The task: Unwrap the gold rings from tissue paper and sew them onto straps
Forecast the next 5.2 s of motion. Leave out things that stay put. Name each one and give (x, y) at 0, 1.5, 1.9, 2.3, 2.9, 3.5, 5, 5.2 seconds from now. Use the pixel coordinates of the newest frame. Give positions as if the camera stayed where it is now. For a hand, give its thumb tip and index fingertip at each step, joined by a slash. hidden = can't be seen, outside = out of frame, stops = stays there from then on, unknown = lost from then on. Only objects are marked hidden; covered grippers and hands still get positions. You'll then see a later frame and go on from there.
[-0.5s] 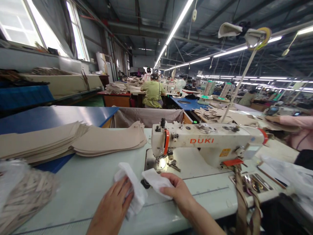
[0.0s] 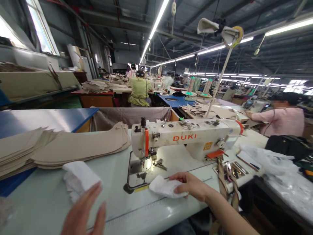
white tissue packet of gold rings: (166, 187) (161, 185) (159, 182) (159, 176) (162, 181) (161, 180) (171, 175) (173, 175)
right hand: (176, 194)/(170, 181) (173, 186)/(171, 174) (174, 167)/(174, 172) (170, 181)/(170, 178) (186, 168)/(186, 174) (182, 176)/(179, 170) (204, 169)/(201, 171) (199, 163)/(195, 161)

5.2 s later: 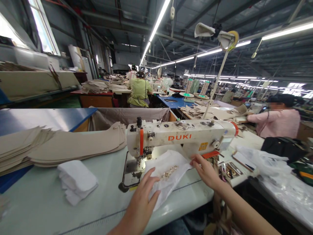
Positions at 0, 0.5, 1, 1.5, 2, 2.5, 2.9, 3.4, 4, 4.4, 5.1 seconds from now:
white tissue packet of gold rings: (168, 174) (167, 177) (173, 181) (175, 177) (181, 175) (182, 178) (182, 180) (180, 182) (182, 183) (183, 179) (184, 178)
left hand: (156, 191)/(160, 185) (162, 180)/(164, 184) unknown
right hand: (194, 163)/(190, 161) (183, 180)/(177, 168) (206, 181)/(200, 183) (204, 156)/(203, 164) (202, 161)/(197, 165) (208, 199)/(191, 183) (188, 172)/(184, 167) (177, 157)/(174, 156) (183, 155)/(179, 155) (191, 154)/(190, 153) (198, 148)/(197, 149)

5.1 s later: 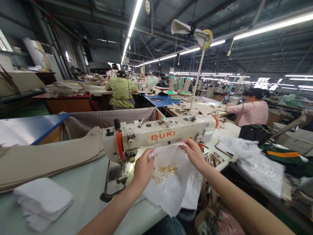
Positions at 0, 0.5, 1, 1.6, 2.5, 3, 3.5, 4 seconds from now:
white tissue packet of gold rings: (170, 176) (170, 176) (171, 175) (171, 173) (162, 173) (159, 158) (162, 156) (159, 159)
left hand: (152, 157)/(156, 152) (152, 157)/(157, 151) (155, 159)/(159, 154) (148, 176)/(150, 172) (144, 179)/(147, 171) (151, 166)/(153, 157) (148, 165)/(151, 157) (145, 168)/(148, 165)
right hand: (182, 145)/(181, 146) (185, 146)/(183, 146) (186, 150)/(188, 152) (155, 203)/(151, 192) (173, 172)/(173, 156) (163, 148)/(161, 140) (157, 171)/(147, 166) (168, 155)/(162, 148)

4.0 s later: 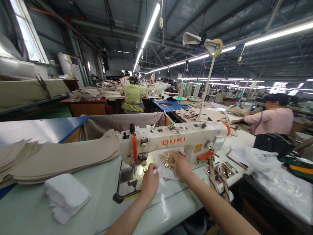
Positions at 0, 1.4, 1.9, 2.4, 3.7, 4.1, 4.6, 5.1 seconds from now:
white tissue packet of gold rings: (65, 206) (48, 222) (67, 206) (84, 206) (85, 226) (97, 216) (107, 217) (113, 212)
small folded white tissue packet: (68, 191) (53, 204) (81, 183) (99, 183) (78, 206) (38, 226) (29, 223) (29, 223)
right hand: (178, 161)/(171, 154) (75, 215)/(76, 196) (94, 186)/(90, 191) (106, 188)/(102, 188) (96, 213)/(91, 203) (111, 215)/(105, 207) (112, 216)/(107, 209) (141, 201)/(137, 190)

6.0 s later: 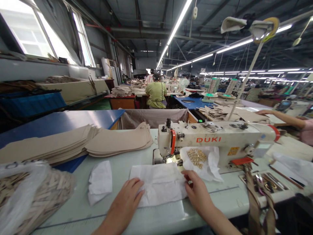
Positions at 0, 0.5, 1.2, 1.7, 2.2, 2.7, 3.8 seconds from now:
left hand: (140, 190)/(143, 184) (130, 187)/(134, 182) (132, 194)/(138, 189) (133, 187)/(134, 186) (131, 185)/(134, 186) (137, 190)/(133, 194) (138, 188)/(140, 187)
right hand: (189, 185)/(181, 176) (191, 187)/(179, 177) (184, 188)/(175, 183) (186, 182)/(183, 183) (186, 181)/(185, 184) (181, 194)/(181, 195) (179, 192)/(174, 183)

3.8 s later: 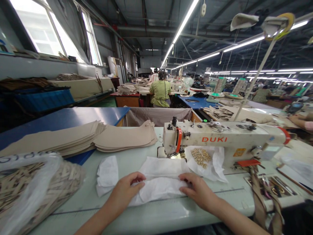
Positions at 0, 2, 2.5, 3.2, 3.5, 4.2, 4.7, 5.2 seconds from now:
white tissue packet of gold rings: (161, 180) (163, 194) (163, 192) stops
right hand: (183, 189)/(178, 180) (189, 184)/(183, 178) (189, 179)/(186, 180) (185, 170)/(186, 174) (181, 172)/(179, 176) (176, 181)/(178, 169) (178, 170)/(177, 175) (176, 165)/(173, 167)

